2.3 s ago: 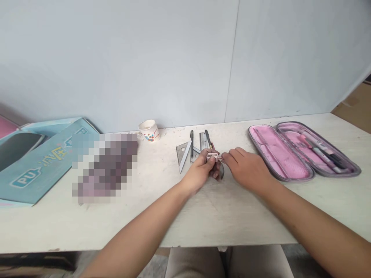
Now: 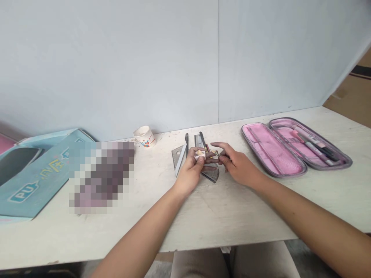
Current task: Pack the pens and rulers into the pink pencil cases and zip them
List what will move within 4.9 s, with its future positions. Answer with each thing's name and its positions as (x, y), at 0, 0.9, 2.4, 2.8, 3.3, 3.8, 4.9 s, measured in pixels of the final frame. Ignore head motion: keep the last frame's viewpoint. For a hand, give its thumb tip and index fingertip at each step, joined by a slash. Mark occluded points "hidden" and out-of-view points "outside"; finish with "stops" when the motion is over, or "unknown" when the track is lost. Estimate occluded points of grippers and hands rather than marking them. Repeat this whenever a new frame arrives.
small white pencil sharpener: (200, 154) (258, 140) (84, 138) (97, 143) (112, 147) (124, 151) (150, 132)
short pencil: (218, 155) (280, 131) hidden hidden hidden hidden hidden
patterned paper cup: (144, 137) (144, 137) (140, 157) (145, 160) (140, 161) (141, 159) (146, 130)
left hand: (207, 155)/(205, 153) (270, 143)/(264, 141) (86, 142)/(91, 136) (121, 155)/(125, 148) (119, 163)/(130, 153) (121, 155)/(126, 147) (153, 136)/(151, 132)
right hand: (222, 159)/(211, 147) (281, 132)/(280, 133) (138, 159)/(145, 157) (148, 162)/(149, 159) (133, 154)/(140, 147) (140, 154)/(147, 150) (160, 137)/(155, 130)

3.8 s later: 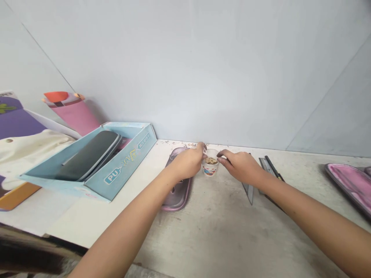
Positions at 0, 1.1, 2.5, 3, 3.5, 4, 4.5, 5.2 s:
small white pencil sharpener: (204, 153) (244, 143) hidden hidden hidden hidden hidden hidden
patterned paper cup: (210, 164) (214, 135) stops
red and black pen: hidden hidden hidden (281, 172) (355, 170) outside outside hidden
left hand: (204, 156)/(205, 149) (249, 147)/(245, 142) (329, 136)/(333, 132) (276, 176)/(279, 171) outside/(370, 180) outside outside (266, 180)/(265, 174)
right hand: (220, 160)/(220, 157) (253, 150)/(246, 141) outside (286, 180)/(287, 176) outside/(368, 182) outside outside (299, 176)/(297, 173)

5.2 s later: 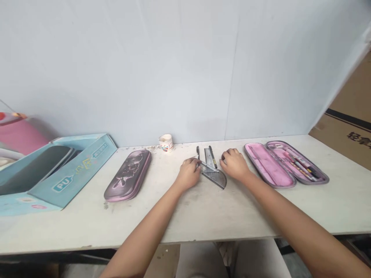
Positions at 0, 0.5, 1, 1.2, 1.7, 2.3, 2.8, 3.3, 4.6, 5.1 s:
long black pencil: (213, 157) (219, 157) (234, 152) (233, 146) (228, 160) (236, 158) (231, 160) (293, 145) (294, 166) (294, 166)
black pen: (198, 153) (198, 153) (198, 153) (198, 153) (198, 153) (198, 153) (198, 153) (198, 153) (198, 156) (219, 148)
left hand: (200, 167)/(202, 164) (209, 163)/(211, 152) (223, 157)/(220, 156) (222, 158)/(221, 156) (224, 166)/(224, 158) (217, 158)/(218, 158) (217, 160)/(221, 160) (285, 159)/(283, 147) (191, 168)/(193, 165) (228, 152)/(225, 158)
right hand: (221, 160)/(224, 159) (228, 154)/(228, 155) (251, 151)/(247, 153) (247, 152)/(244, 151) (243, 162)/(239, 163) (254, 158)/(249, 157) (249, 161)/(243, 163) (308, 157)/(304, 154) (197, 165)/(202, 163) (230, 162)/(231, 161)

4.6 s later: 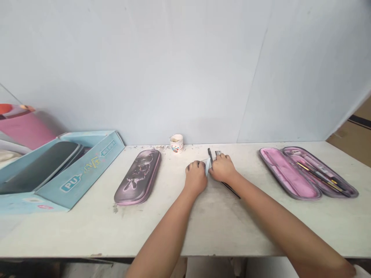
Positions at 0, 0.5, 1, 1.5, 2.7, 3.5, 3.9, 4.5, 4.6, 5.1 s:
black pen: (210, 158) (238, 150) (321, 163) (322, 165) hidden hidden hidden hidden hidden hidden
large translucent set square: (206, 164) (206, 164) (206, 164) (206, 164) (199, 167) (289, 153) (283, 159) (284, 167) stops
translucent grey protractor: (232, 191) (232, 191) (232, 191) (232, 191) (232, 191) (232, 191) (232, 191) (232, 191) (235, 185) (243, 190)
left hand: (204, 170)/(205, 167) (248, 156)/(244, 162) (343, 180)/(332, 170) (322, 174)/(309, 166) (193, 156)/(193, 156) (290, 167)/(289, 155) (284, 172)/(283, 164) (226, 173)/(226, 165) (228, 176)/(228, 170) (239, 187)/(243, 186)
right hand: (210, 167)/(214, 165) (249, 167)/(249, 165) (342, 171)/(339, 172) (334, 173)/(334, 171) (202, 178)/(203, 174) (296, 160)/(291, 148) (289, 169)/(280, 166) (236, 170)/(232, 169) (232, 165)/(229, 168) (241, 185)/(233, 172)

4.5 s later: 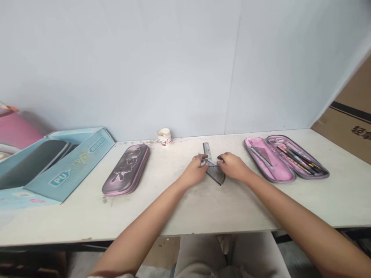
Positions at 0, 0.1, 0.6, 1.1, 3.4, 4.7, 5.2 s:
translucent grey protractor: (216, 175) (216, 174) (223, 179) (266, 148) hidden hidden hidden
translucent straight ruler: (207, 151) (207, 151) (207, 151) (207, 151) (263, 145) (267, 159) (267, 159)
small translucent set square: (210, 163) (210, 163) (210, 163) (210, 163) (210, 163) (192, 167) (228, 141)
left hand: (208, 164)/(209, 157) (208, 166)/(210, 161) (216, 175)/(221, 174) (272, 154)/(275, 153) (275, 144)/(267, 142) (187, 171)/(189, 167) (220, 158)/(222, 151)
right hand: (218, 161)/(216, 160) (214, 156)/(213, 159) (223, 174)/(216, 163) (268, 153)/(261, 142) (270, 150)/(264, 147) (190, 154)/(189, 159) (233, 147)/(230, 140)

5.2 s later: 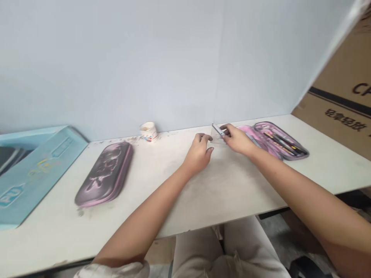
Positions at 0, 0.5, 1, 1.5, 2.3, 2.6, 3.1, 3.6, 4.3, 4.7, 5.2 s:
pink zip pencil case: (274, 141) (267, 139) (242, 158) (243, 145) (188, 147) (207, 149) (232, 151) (232, 156) (226, 154) (265, 143) (270, 134)
small translucent set square: (219, 132) (254, 137) (254, 137) hidden hidden hidden hidden hidden hidden hidden hidden
left hand: (211, 150)/(213, 142) (242, 146)/(247, 141) (241, 179)/(242, 173) (253, 149)/(242, 137) (188, 136)/(181, 138) (219, 140)/(207, 139) (249, 144)/(233, 142) (245, 148)/(238, 148) (193, 152)/(197, 158) (264, 103)/(261, 100) (259, 115)/(254, 108)
right hand: (224, 137)/(220, 131) (289, 129)/(285, 129) (255, 137)/(253, 139) (275, 129)/(263, 136) (215, 149)/(215, 154) (247, 147)/(242, 149) (246, 132)/(249, 137) (248, 147)/(242, 146) (239, 139)/(238, 140) (268, 134)/(273, 111) (284, 137)/(290, 122)

